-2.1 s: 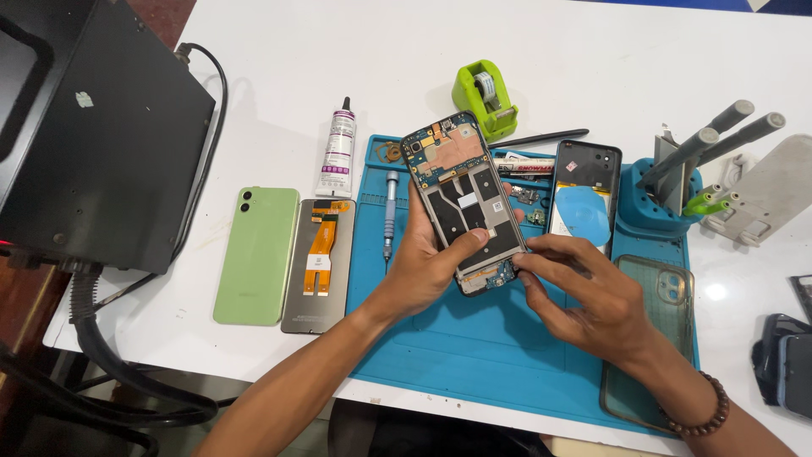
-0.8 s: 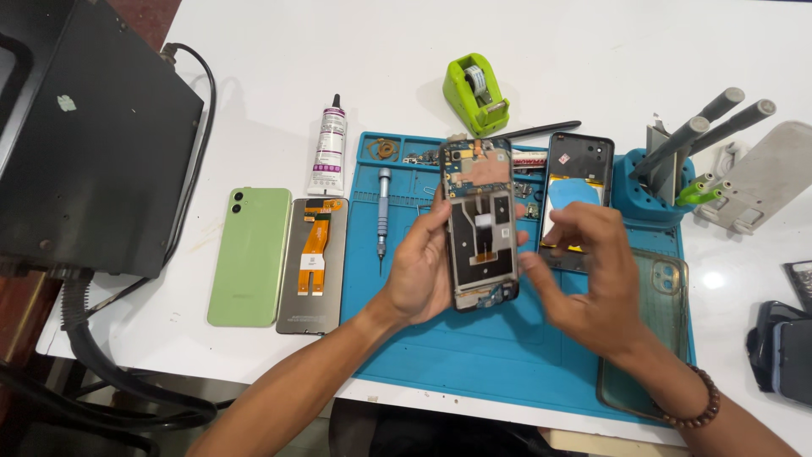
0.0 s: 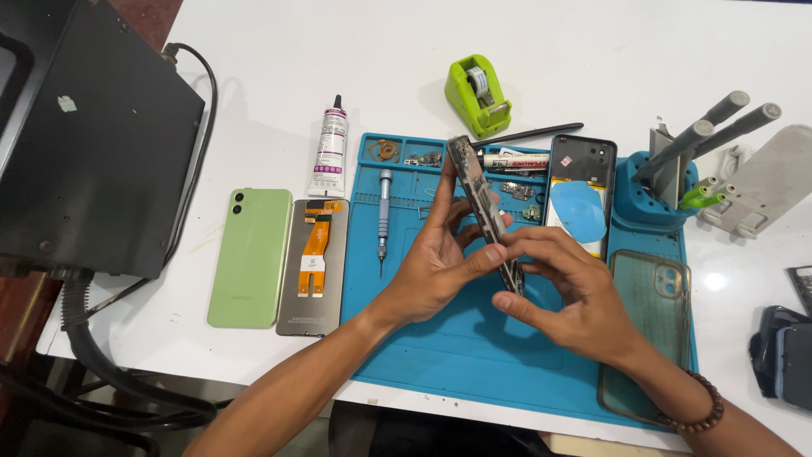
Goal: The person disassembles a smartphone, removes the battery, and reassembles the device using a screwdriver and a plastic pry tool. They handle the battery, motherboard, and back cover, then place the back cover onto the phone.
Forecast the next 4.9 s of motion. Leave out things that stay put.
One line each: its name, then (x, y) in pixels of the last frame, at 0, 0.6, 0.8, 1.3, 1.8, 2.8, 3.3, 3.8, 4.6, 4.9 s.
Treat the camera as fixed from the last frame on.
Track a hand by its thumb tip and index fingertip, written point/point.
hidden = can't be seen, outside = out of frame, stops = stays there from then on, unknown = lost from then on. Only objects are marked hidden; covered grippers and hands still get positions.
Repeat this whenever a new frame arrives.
opened smartphone chassis with screen: (486, 213) (483, 209) (497, 205) (510, 238) (435, 258) (447, 275) (467, 291) (473, 306) stops
blue motherboard with copper shield: (469, 168) hidden hidden hidden (556, 254) (546, 223) (551, 227) (527, 249) (515, 263) (516, 263)
left hand: (497, 253)/(447, 157) (502, 254)/(449, 155) (489, 234)/(428, 148) (485, 248)/(488, 198) (431, 219)/(479, 205) (432, 187)/(488, 232) (463, 204)/(525, 243) (472, 210)/(534, 259) (475, 215)/(536, 279) (474, 215)/(532, 278)
right hand: (501, 303)/(502, 254) (512, 290)/(503, 252) (550, 270)/(524, 240) (540, 265)/(521, 239) (514, 259)/(520, 214) (561, 232)/(565, 189) (562, 226)/(571, 196) (541, 245)/(544, 211) (525, 259)/(517, 231) (526, 257)/(516, 230)

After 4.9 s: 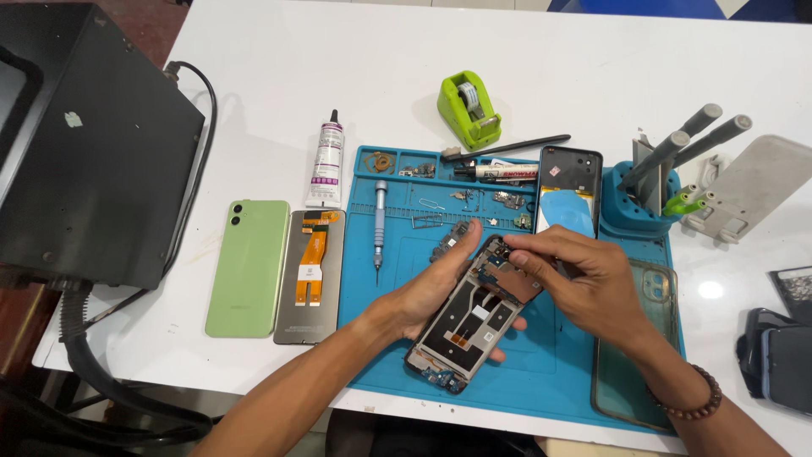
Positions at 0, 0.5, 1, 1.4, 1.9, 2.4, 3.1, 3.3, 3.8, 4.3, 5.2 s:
opened smartphone chassis with screen: (475, 315) (474, 314) (473, 316) (473, 310) (475, 301) (475, 295) (480, 293) (475, 286) (485, 290) (490, 297) (503, 279)
blue motherboard with copper shield: (510, 269) (507, 270) (505, 270) (500, 261) (494, 250) (489, 245) (491, 242) (482, 232) (490, 234) (505, 248) (516, 247)
left hand: (468, 223)/(526, 284) (469, 226)/(528, 280) (476, 229)/(527, 287) (482, 237)/(530, 279) (487, 257)/(504, 256) (484, 257)/(497, 247) (488, 254)/(497, 235) (476, 243)/(484, 229) (472, 252)/(491, 227) (477, 265)/(495, 236) (493, 262)/(496, 247)
right hand: (519, 263)/(510, 237) (513, 265)/(509, 239) (510, 264)/(508, 241) (531, 261)/(521, 227) (528, 261)/(514, 237) (534, 259)/(519, 234) (525, 270)/(520, 265) (523, 271)/(508, 245) (531, 262)/(522, 252) (524, 267)/(522, 247) (530, 275)/(539, 247)

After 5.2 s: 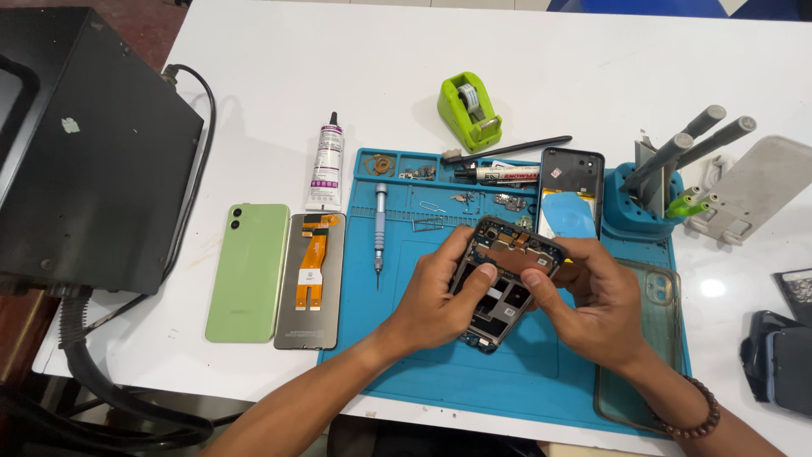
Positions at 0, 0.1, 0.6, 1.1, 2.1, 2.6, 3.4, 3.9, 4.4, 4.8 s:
opened smartphone chassis with screen: (504, 284) (503, 285) (504, 285) (505, 288) (501, 289) (505, 291) (507, 298) (495, 292) stops
left hand: (493, 268)/(496, 252) (493, 270)/(499, 252) (495, 269)/(497, 252) (492, 273)/(499, 251) (503, 286)/(495, 258) (495, 270)/(505, 246) (501, 281)/(505, 249) (485, 249)/(493, 258) (483, 247)/(499, 246) (496, 262)/(495, 255)
right hand: (531, 280)/(539, 252) (531, 280)/(539, 252) (533, 280)/(538, 245) (533, 283)/(544, 250) (528, 287)/(536, 256) (541, 268)/(541, 240) (527, 279)/(537, 238) (511, 289)/(538, 230) (513, 283)/(536, 222) (532, 264)/(526, 267)

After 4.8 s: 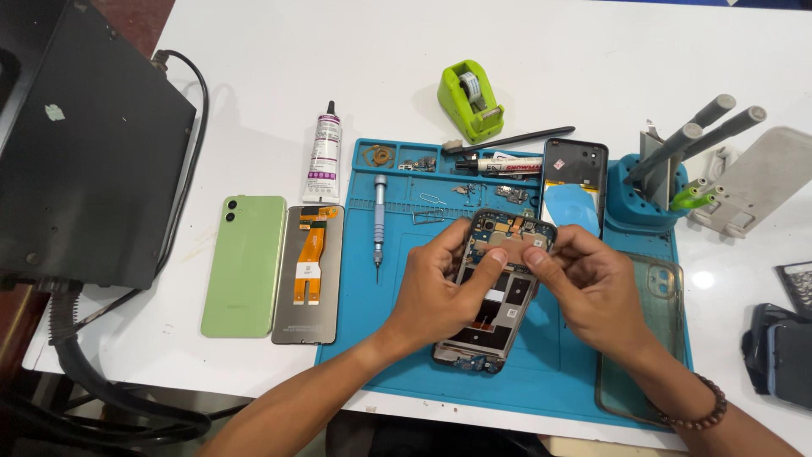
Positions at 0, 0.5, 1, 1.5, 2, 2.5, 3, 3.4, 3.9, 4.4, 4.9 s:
opened smartphone chassis with screen: (495, 291) (488, 291) (512, 266) (524, 277) (521, 276) (489, 258) (466, 234) stops
blue motherboard with copper shield: (511, 242) (498, 236) (503, 217) (506, 215) (486, 207) (468, 200) (437, 178) (435, 177) (440, 178) (441, 179) (447, 181)
left hand: (501, 257)/(499, 250) (498, 252)/(500, 236) (473, 248)/(500, 211) (508, 285)/(487, 185) (507, 279)/(477, 181) (474, 249)/(447, 168) (432, 234)/(433, 161) (479, 245)/(451, 180) (482, 251)/(453, 180) (485, 249)/(457, 181) (486, 255)/(446, 174)
right hand: (536, 259)/(530, 262) (521, 271)/(512, 239) (481, 315)/(524, 202) (517, 310)/(523, 220) (518, 306)/(515, 223) (521, 307)/(510, 224) (524, 281)/(497, 262) (532, 284)/(498, 256) (520, 289)/(498, 265) stops

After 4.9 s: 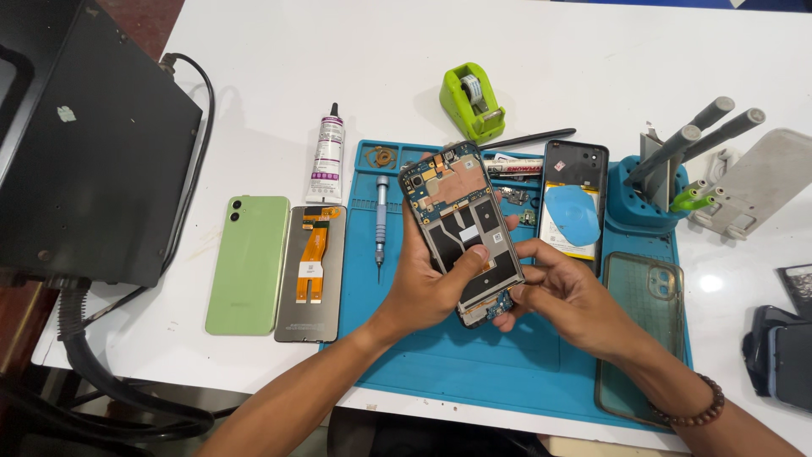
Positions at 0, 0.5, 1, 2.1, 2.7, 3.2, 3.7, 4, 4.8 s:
blue motherboard with copper shield: (445, 179) (447, 181) (443, 179) (443, 176) (441, 177) (431, 175) (428, 172) (437, 173) (430, 174)
left hand: (483, 251)/(444, 172) (482, 251)/(443, 167) (484, 248)/(451, 177) (489, 255)/(465, 183) (488, 257)/(466, 190) (472, 255)/(454, 189) (463, 237)/(454, 183) (471, 241)/(461, 188) (439, 224)/(458, 178)
right hand: (516, 287)/(499, 265) (513, 290)/(498, 271) (514, 286)/(495, 268) (522, 284)/(498, 276) (518, 284)/(499, 280) (512, 284)/(491, 284) (511, 286)/(491, 265) (508, 290)/(497, 278) (500, 298)/(507, 245)

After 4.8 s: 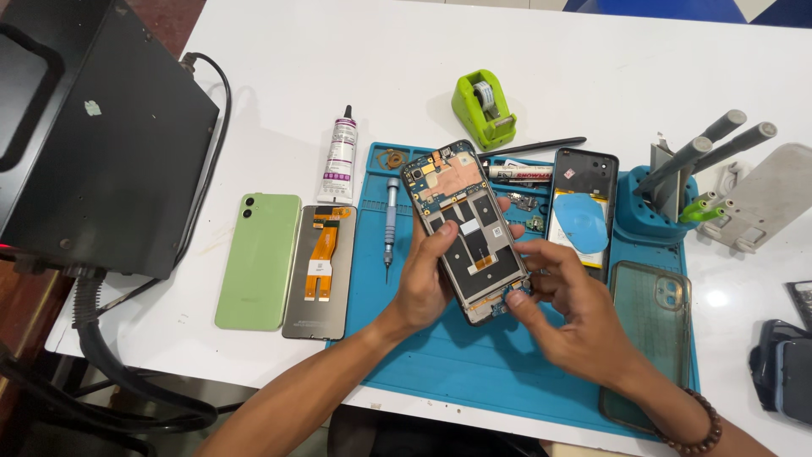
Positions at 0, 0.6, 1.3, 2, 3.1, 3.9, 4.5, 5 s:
opened smartphone chassis with screen: (467, 231) (479, 240) (522, 277) (505, 288) (503, 278) (519, 286) (519, 288) (529, 274)
blue motherboard with copper shield: (445, 176) (452, 189) hidden hidden hidden hidden hidden (517, 213)
left hand: (453, 226)/(473, 181) (456, 238)/(489, 191) (509, 274)/(496, 188) (497, 242)/(506, 224) (514, 257)/(510, 236) (501, 291)/(515, 229) (523, 280)/(520, 212) (504, 245)/(498, 201)
right hand: (511, 301)/(519, 249) (485, 342)/(503, 248) (519, 311)/(527, 219) (537, 301)/(513, 256) (533, 275)/(516, 261) (543, 268)/(520, 253) (537, 273)/(531, 233) (557, 277)/(518, 237)

